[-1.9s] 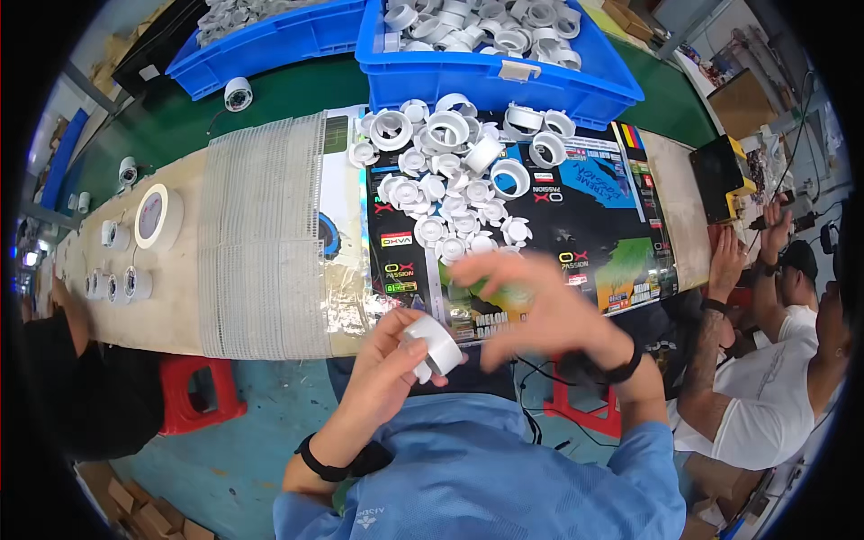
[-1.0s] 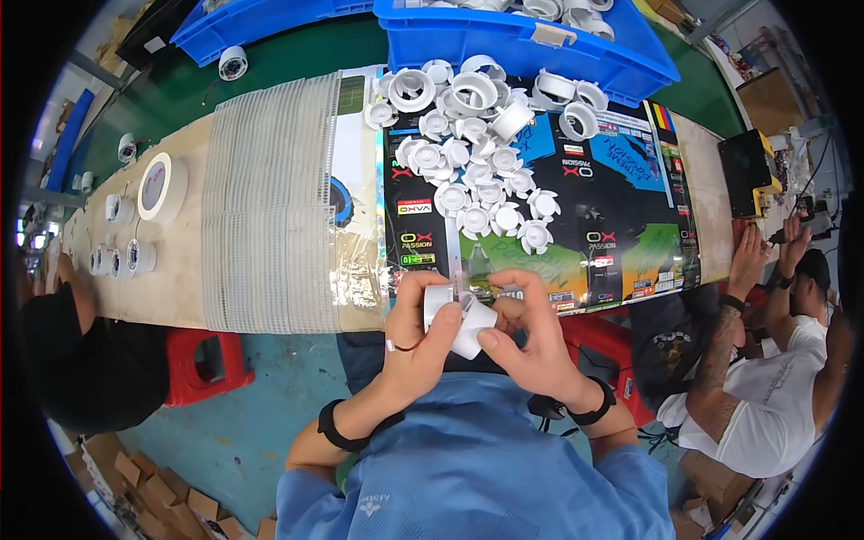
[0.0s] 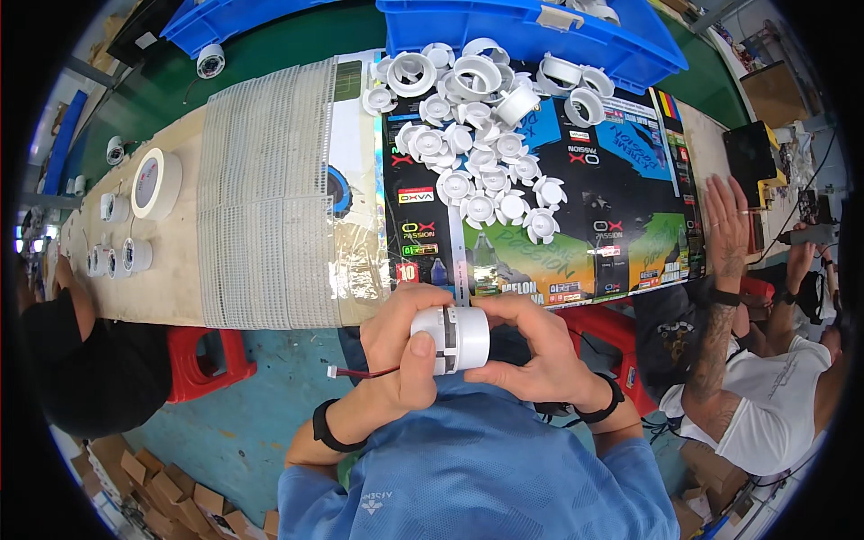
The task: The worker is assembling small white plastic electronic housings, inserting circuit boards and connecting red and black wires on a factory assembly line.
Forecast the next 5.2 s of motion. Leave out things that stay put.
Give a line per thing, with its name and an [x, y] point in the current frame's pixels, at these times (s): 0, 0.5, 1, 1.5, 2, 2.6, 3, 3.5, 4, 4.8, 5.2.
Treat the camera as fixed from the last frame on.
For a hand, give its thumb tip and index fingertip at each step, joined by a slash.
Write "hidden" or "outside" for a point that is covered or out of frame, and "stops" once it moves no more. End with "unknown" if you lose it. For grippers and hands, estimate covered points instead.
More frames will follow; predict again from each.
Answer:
white camera housing with wire: [428, 340] [437, 373] [440, 299] [429, 349] [468, 290] [238, 35] stops
white plastic ring collar: [470, 339] [473, 368] [456, 277] [449, 338] [494, 271] [231, 24] stops
white camera housing with wire: hidden [627, 121] [627, 121] [627, 121] [627, 121] [627, 121] [626, 127] [565, 292] [456, 308] [459, 307] [416, 292]
small white pronged insert: [379, 100] [379, 100] [379, 100] [379, 100] [379, 100] [379, 100] [379, 99] [373, 210] [431, 307] [461, 335] [444, 294]
white plastic ring collar: [516, 105] [516, 105] [516, 105] [516, 105] [516, 105] [516, 105] [516, 105] [516, 105] [516, 105] [521, 103] [484, 294]
left hand: [431, 333]/[440, 298] [446, 381]/[449, 322] [406, 269]/[442, 257] [405, 319]/[437, 315] [442, 274]/[457, 260] [304, 63]/[300, 65] [384, 114]/[376, 74] [414, 203]/[408, 213] [426, 261]/[467, 252] [447, 303]/[446, 282] [412, 277]/[428, 253]
right hand: [466, 380]/[476, 303] [467, 402]/[470, 327] [443, 323]/[479, 263] [445, 363]/[463, 303] [458, 313]/[498, 245] [624, 152]/[649, 128] [613, 136]/[635, 110] [546, 339]/[575, 249] [449, 352]/[464, 269] [514, 121]/[545, 82] [490, 325]/[493, 254]

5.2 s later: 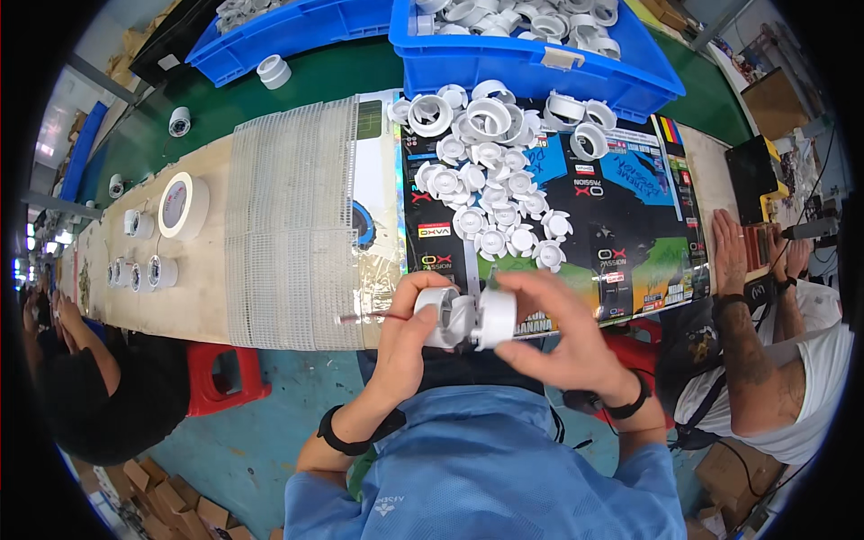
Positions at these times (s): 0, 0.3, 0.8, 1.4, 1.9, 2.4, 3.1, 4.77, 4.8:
white camera housing with wire: [435, 317] [436, 336] [439, 369] [434, 359] [429, 368] [333, 170] [279, 111] stops
white plastic ring collar: [495, 319] [479, 335] [468, 365] [451, 341] [445, 344] [338, 146] [273, 98] stops
left hand: [431, 304]/[445, 282] [442, 319]/[453, 301] [444, 353]/[462, 327] [405, 317]/[439, 287] [380, 281]/[426, 310] [318, 138]/[350, 143] [366, 182]/[383, 180] [394, 194]/[411, 202] [393, 194]/[410, 202]
right hand: [501, 347]/[504, 283] [484, 363]/[491, 300] [478, 399]/[481, 329] [462, 373]/[483, 322] [453, 375]/[477, 323] [565, 279]/[581, 253] [565, 268]/[571, 259] stops

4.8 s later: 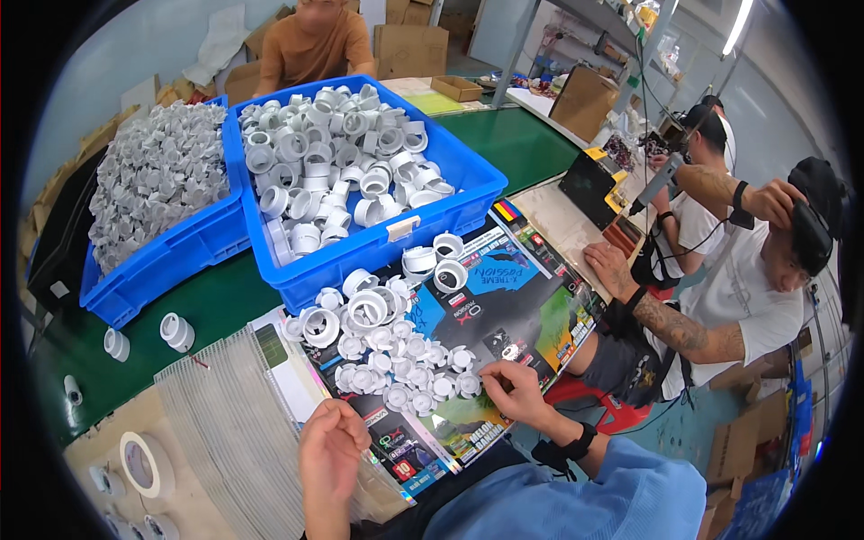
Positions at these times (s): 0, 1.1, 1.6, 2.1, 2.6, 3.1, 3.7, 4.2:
left hand: [330, 412]/[346, 412] [343, 387]/[358, 390] [348, 397]/[363, 400] [372, 402]/[386, 410] [380, 404]/[394, 414] [383, 402]/[399, 412] [386, 402]/[401, 413] [390, 407]/[405, 417]
right hand: [487, 379]/[484, 375] [495, 365]/[492, 360] [492, 372]/[490, 368] [498, 370]/[496, 366] [501, 368]/[499, 363] stops

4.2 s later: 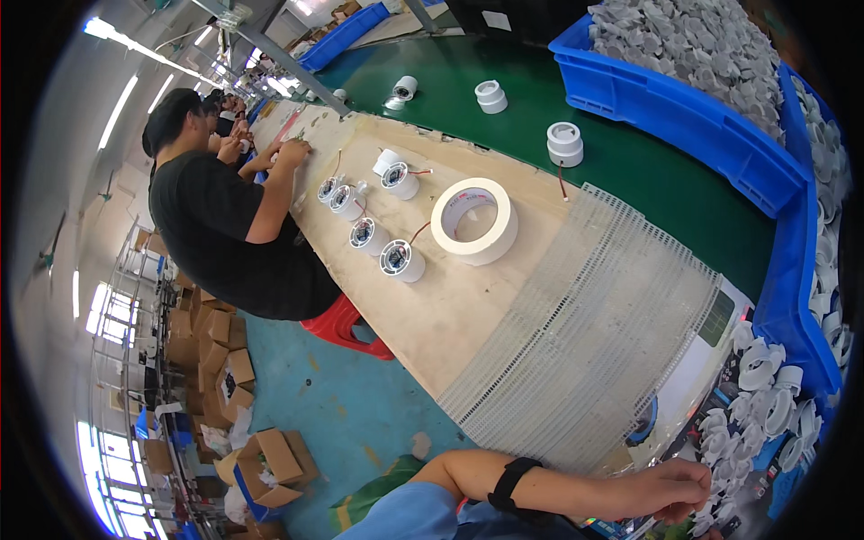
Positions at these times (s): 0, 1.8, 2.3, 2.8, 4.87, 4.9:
right hand: [707, 535]/[713, 530] outside [695, 526]/[693, 527] [693, 520]/[691, 521] [698, 538]/outside [699, 539]/outside

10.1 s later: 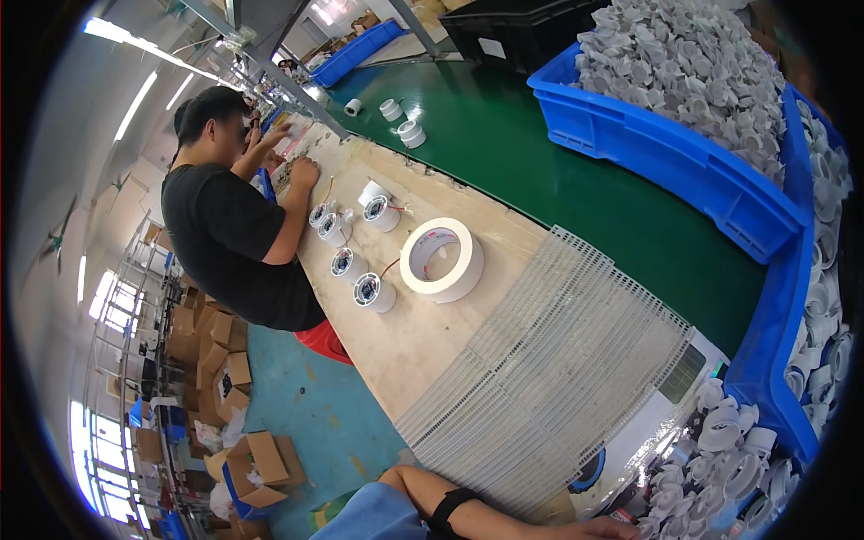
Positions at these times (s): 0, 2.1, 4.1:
left hand: outside outside [647, 538]/outside

